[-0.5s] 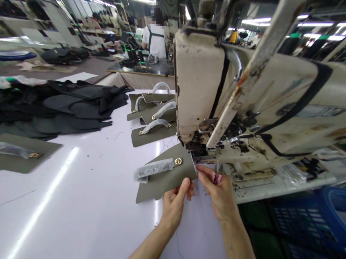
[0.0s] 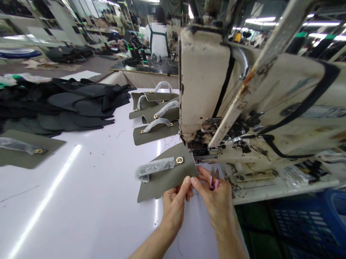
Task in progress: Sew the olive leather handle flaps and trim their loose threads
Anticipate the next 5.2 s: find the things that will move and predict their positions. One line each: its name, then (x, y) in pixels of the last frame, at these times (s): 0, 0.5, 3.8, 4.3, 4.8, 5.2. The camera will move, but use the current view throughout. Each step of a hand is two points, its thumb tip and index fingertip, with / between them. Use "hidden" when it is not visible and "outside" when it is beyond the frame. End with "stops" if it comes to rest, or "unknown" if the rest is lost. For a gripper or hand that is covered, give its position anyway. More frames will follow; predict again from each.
olive leather flap with wrapped handle: (168, 174) (167, 172) (135, 153) (132, 170) (160, 195) (188, 197)
pink thread snips: (214, 181) (211, 180) hidden (195, 161) (199, 164) (207, 170)
left hand: (188, 181)/(188, 194) (175, 200)/(180, 202) (186, 150)/(178, 154) (186, 149)/(180, 155) unknown
right hand: (194, 179)/(196, 167) (195, 173)/(194, 185) unknown

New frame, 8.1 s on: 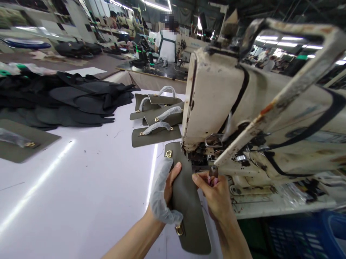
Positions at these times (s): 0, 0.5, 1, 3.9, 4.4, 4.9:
olive leather flap with wrapped handle: (184, 194) (183, 183) (184, 183) (166, 167) (173, 171) (174, 167)
pink thread snips: (213, 177) (208, 168) (208, 169) (200, 171) stops
left hand: (183, 161)/(188, 163) (182, 153)/(183, 153) (188, 157)/(184, 153) (185, 151)/(182, 152) (185, 160)/(184, 155) (184, 156)/(186, 154)
right hand: (193, 175)/(193, 180) (193, 164)/(193, 170) (195, 165)/(195, 172) (189, 163)/(182, 176) (185, 167)/(182, 173) (186, 164)/(184, 172)

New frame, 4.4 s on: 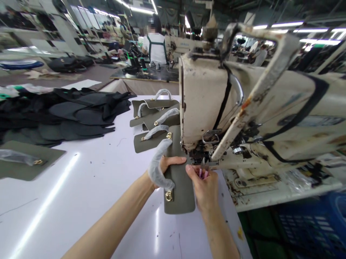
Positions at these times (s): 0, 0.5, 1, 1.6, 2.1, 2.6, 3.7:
pink thread snips: (203, 170) (204, 169) (203, 167) (205, 167) (205, 167) (205, 168) (207, 178)
left hand: (188, 159)/(187, 155) (186, 155)/(188, 153) (187, 155)/(187, 153) (187, 154)/(185, 149) (188, 154)/(185, 147) unknown
right hand: (188, 165)/(186, 172) (189, 163)/(189, 170) (188, 162)/(189, 169) (189, 163)/(188, 169) (189, 163)/(188, 166) (189, 164)/(188, 169) (193, 172)/(191, 166)

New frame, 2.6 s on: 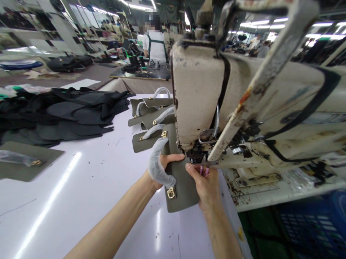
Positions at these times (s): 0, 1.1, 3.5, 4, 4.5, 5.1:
olive leather flap with wrapped handle: (178, 168) (176, 170) (178, 158) (177, 156) (175, 149) (175, 148)
pink thread snips: (204, 168) (206, 179) (209, 174) (213, 183) (209, 173) (202, 180)
right hand: (187, 165)/(186, 170) (192, 173)/(189, 167) (195, 168)/(192, 161) (194, 178)/(191, 184) (192, 168)/(195, 181) (186, 172)/(182, 184)

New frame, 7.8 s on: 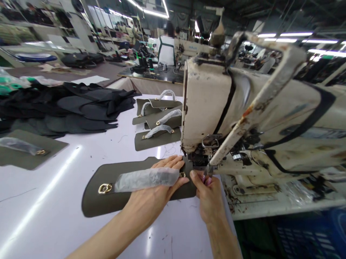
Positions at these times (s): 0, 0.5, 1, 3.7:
olive leather flap with wrapped handle: (141, 183) (144, 173) (145, 170) (153, 202)
pink thread snips: (208, 177) (205, 177) (202, 184) (195, 175)
left hand: (185, 180)/(186, 161) (180, 162)/(177, 156) (172, 153)/(168, 150) unknown
right hand: (192, 171)/(196, 183) (192, 169)/(198, 184) (190, 178)/(186, 188) (186, 164)/(179, 171)

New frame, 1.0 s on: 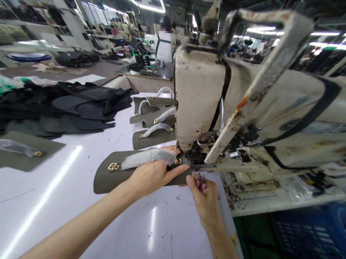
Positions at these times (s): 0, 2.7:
olive leather flap with wrapped handle: (142, 169) (150, 201)
pink thread snips: (201, 183) (194, 174)
right hand: (189, 177)/(184, 187) (184, 163)/(177, 170)

